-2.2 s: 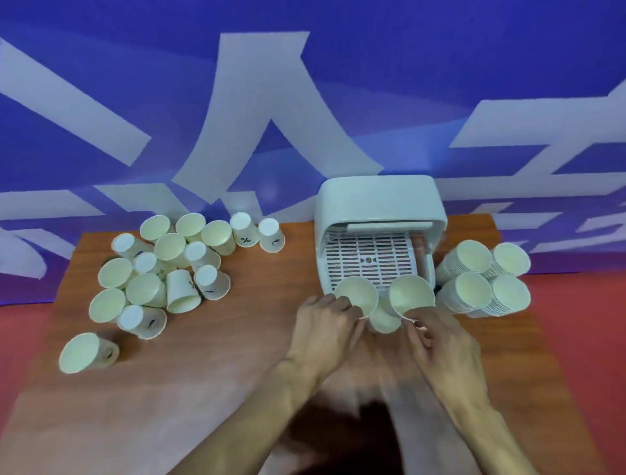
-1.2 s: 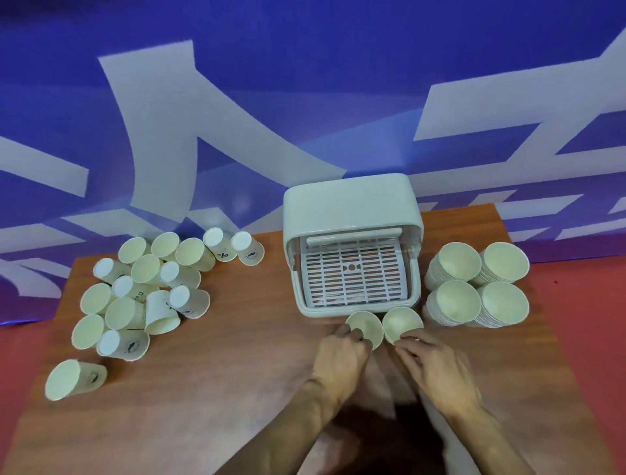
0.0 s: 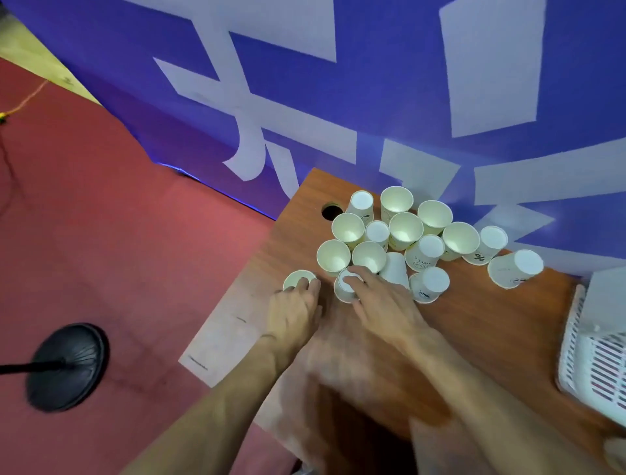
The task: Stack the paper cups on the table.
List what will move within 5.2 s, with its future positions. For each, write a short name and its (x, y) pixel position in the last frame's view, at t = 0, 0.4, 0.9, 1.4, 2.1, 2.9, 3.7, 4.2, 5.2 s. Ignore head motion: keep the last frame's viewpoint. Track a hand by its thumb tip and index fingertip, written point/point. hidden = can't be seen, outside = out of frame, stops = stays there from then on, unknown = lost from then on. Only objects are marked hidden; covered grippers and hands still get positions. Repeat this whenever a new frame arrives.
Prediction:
white paper cup: (299, 284) (303, 290) (310, 297) (365, 298) outside outside outside stops
white paper cup: (348, 285) (349, 285) (358, 321) (406, 318) outside outside outside stops
white paper cup: (334, 257) (334, 257) (334, 257) (334, 257) (334, 257) (334, 257) (334, 257) (334, 257) (462, 304)
white paper cup: (369, 258) (369, 258) (369, 258) (369, 258) (369, 258) (369, 258) (369, 258) (370, 259) (521, 339)
left hand: (318, 305)/(310, 293) (303, 324)/(303, 316) (305, 334)/(306, 329) (364, 323)/(358, 331) outside outside outside (345, 285)/(339, 276) (476, 330)/(470, 336)
right hand: (360, 304)/(352, 287) (359, 314)/(354, 302) (357, 323)/(355, 298) (411, 346)/(412, 344) outside outside outside (376, 287)/(373, 280) (523, 370)/(525, 366)

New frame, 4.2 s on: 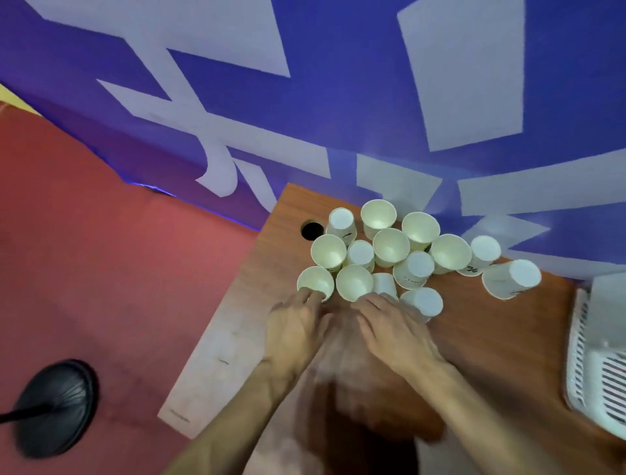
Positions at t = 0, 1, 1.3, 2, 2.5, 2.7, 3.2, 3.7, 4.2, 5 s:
white paper cup: (315, 284) (454, 334) outside outside outside outside outside stops
white paper cup: (354, 283) (536, 378) outside outside outside outside outside stops
white paper cup: (384, 286) (384, 286) (384, 286) (384, 286) (384, 286) (384, 286) (384, 286) (394, 300) (408, 310) (424, 336)
white paper cup: (423, 303) (423, 303) (423, 303) (423, 303) (423, 303) (423, 303) (423, 303) (433, 302) (441, 327) (464, 357)
left hand: (328, 318)/(320, 309) (474, 370)/(468, 378) outside outside outside outside outside (379, 330)/(399, 326) (379, 324)/(393, 309) (433, 371)/(422, 369)
right hand: (362, 318)/(358, 311) (530, 413)/(532, 410) outside outside outside outside outside (448, 312)/(452, 278) (436, 353)/(444, 333) (473, 389)/(477, 385)

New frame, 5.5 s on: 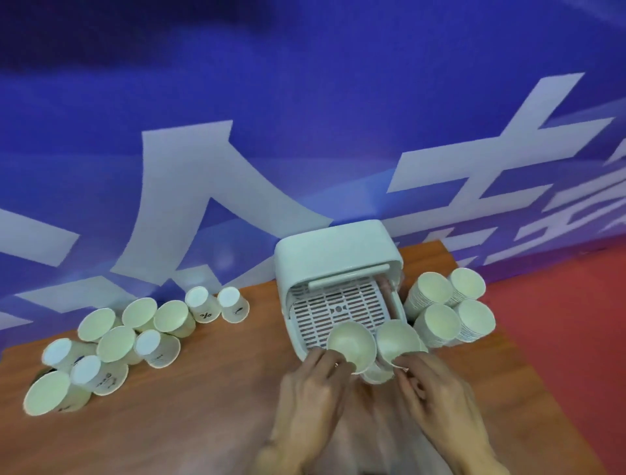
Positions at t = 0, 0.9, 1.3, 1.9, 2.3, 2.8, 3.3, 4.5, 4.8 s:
white paper cup: (350, 347) (377, 360) (379, 364) (381, 359) (381, 359) (381, 359) (381, 359) hidden hidden
white paper cup: (399, 344) (412, 350) (413, 354) (415, 352) (415, 352) (415, 352) (415, 352) hidden hidden
white paper cup: (158, 348) (158, 348) (158, 348) (158, 348) (160, 346) (182, 369) (202, 365) (382, 353) (378, 364)
white paper cup: (174, 319) (174, 319) (174, 319) (174, 319) (174, 319) (184, 324) (234, 348) (426, 341) (416, 347)
left hand: (354, 377)/(353, 380) (392, 400)/(388, 393) (385, 402)/(387, 393) (220, 374)/(218, 375) (160, 374)/(156, 352) (177, 376)/(158, 350) (207, 373)/(202, 376) (401, 366)/(402, 365) (401, 374)/(397, 368)
right hand: (401, 375)/(396, 367) (426, 369)/(420, 368) (426, 369)/(418, 371) (258, 360)/(252, 357) (190, 349)/(180, 323) (207, 347)/(193, 343) (244, 374)/(237, 370) (432, 369)/(428, 360) (420, 373)/(418, 364)

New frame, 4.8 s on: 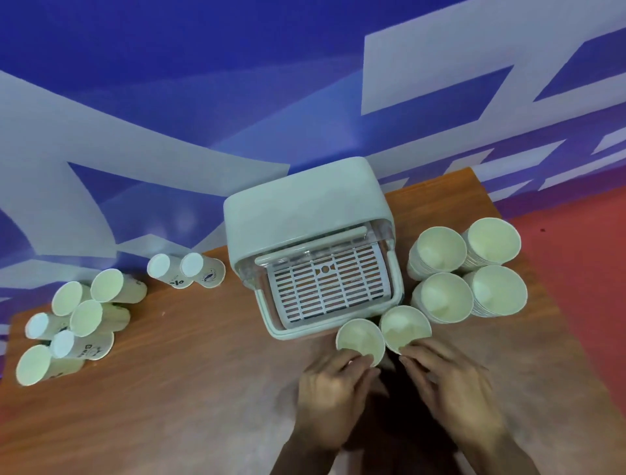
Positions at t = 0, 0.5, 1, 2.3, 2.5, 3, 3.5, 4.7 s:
white paper cup: (360, 343) (364, 342) (373, 339) (373, 339) (373, 339) hidden hidden hidden
white paper cup: (98, 318) (98, 318) (98, 318) (136, 340) (200, 346) (354, 354) (362, 352) (365, 347)
white paper cup: (117, 287) (117, 287) (117, 287) (178, 319) (245, 335) (433, 350) (419, 334) (401, 332)
left hand: (376, 368)/(374, 358) (377, 366)/(372, 352) (132, 370)/(142, 361) (129, 363)/(127, 367) (192, 373)/(193, 380) (357, 385)/(358, 393) (371, 380)/(368, 383) (167, 320)/(172, 314)
right hand: (404, 365)/(402, 354) (397, 356)/(397, 343) (161, 354)/(153, 351) (172, 350)/(169, 343) (235, 374)/(236, 362) (430, 394)/(420, 380) (419, 372)/(411, 357) (190, 330)/(185, 304)

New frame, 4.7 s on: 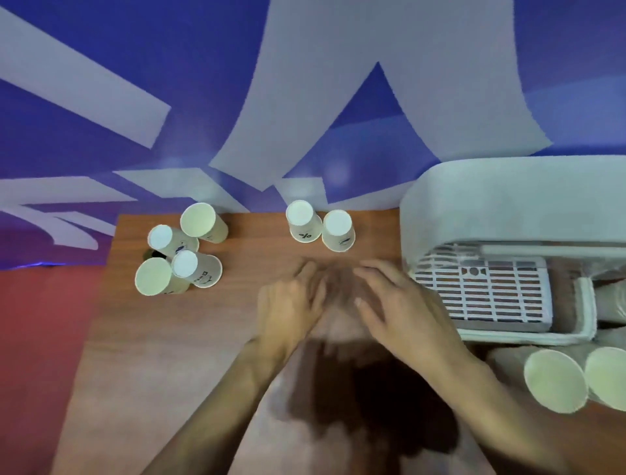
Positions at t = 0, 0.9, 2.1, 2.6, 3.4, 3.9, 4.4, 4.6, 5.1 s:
white paper cup: (303, 220) (294, 308) (622, 414) (579, 392) (581, 410) hidden hidden hidden hidden
white paper cup: (338, 230) (322, 288) outside outside outside stops
white paper cup: (159, 277) (159, 277) (159, 277) (159, 277) (159, 277) (159, 277) (170, 279) (178, 281) (279, 313)
white paper cup: (197, 267) (197, 267) (197, 267) (197, 267) (197, 267) (197, 267) (201, 283) (218, 302) (299, 335)
left hand: (324, 277)/(322, 271) (302, 287)/(293, 278) outside (592, 427)/(576, 425) (539, 394)/(522, 389) (172, 324)/(170, 314) (168, 311)/(162, 313) (178, 320)/(168, 320) unknown
right hand: (358, 298)/(354, 266) (318, 295)/(320, 259) outside (616, 414)/(612, 401) outside/(592, 413) (214, 304)/(202, 297) (204, 310)/(205, 304) (206, 296)/(202, 266) (294, 363)/(293, 352)

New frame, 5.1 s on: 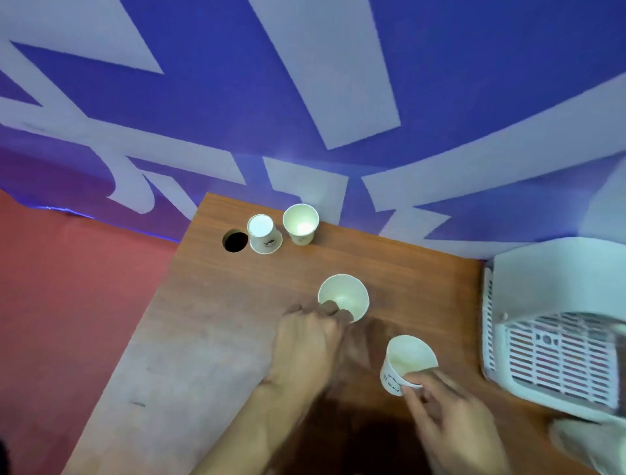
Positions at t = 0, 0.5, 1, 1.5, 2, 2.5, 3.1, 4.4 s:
white paper cup: (390, 337) outside outside outside outside outside stops
white paper cup: (408, 364) outside outside outside outside outside stops
white paper cup: (263, 233) (263, 233) (263, 233) (263, 233) (263, 233) (263, 233) (263, 233) (290, 277)
white paper cup: (301, 223) (301, 223) (301, 223) (301, 223) (301, 223) (301, 223) (301, 223) (328, 265)
right hand: (406, 392)/(411, 381) outside outside outside outside outside (469, 346)/(455, 336) (328, 284)/(326, 282)

